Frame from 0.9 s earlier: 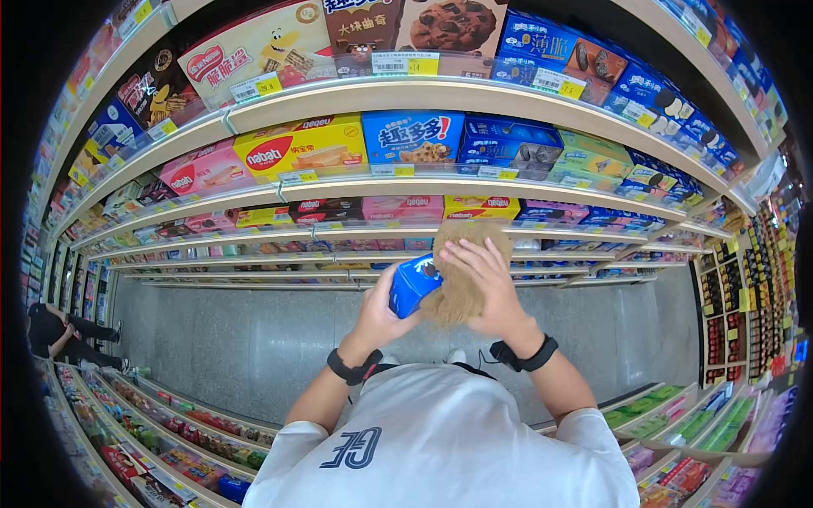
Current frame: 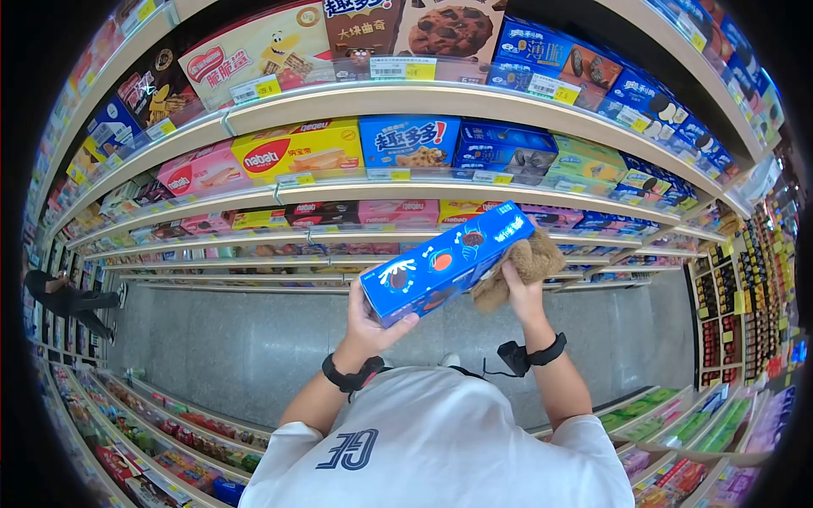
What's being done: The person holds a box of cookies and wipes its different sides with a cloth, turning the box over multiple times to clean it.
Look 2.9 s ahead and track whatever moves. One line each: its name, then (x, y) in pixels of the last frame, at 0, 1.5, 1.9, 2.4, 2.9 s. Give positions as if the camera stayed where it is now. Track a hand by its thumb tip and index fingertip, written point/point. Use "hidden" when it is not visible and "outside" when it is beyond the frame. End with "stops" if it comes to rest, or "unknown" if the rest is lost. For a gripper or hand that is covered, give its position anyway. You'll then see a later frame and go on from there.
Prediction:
blue Oreo cookie box: (447, 263) (340, 299) (346, 305) (366, 307) (442, 291)
brown cleaning cloth: (523, 267) (398, 268) (414, 266) (427, 267) (533, 279)
left hand: (415, 319)/(380, 267) (323, 344)/(320, 326) (327, 347)/(317, 327) (344, 348)/(344, 331) (412, 342)/(393, 292)
right hand: (500, 261)/(514, 233) (377, 268)/(396, 220) (394, 263)/(413, 224) (409, 264)/(430, 233) (533, 275)/(535, 238)

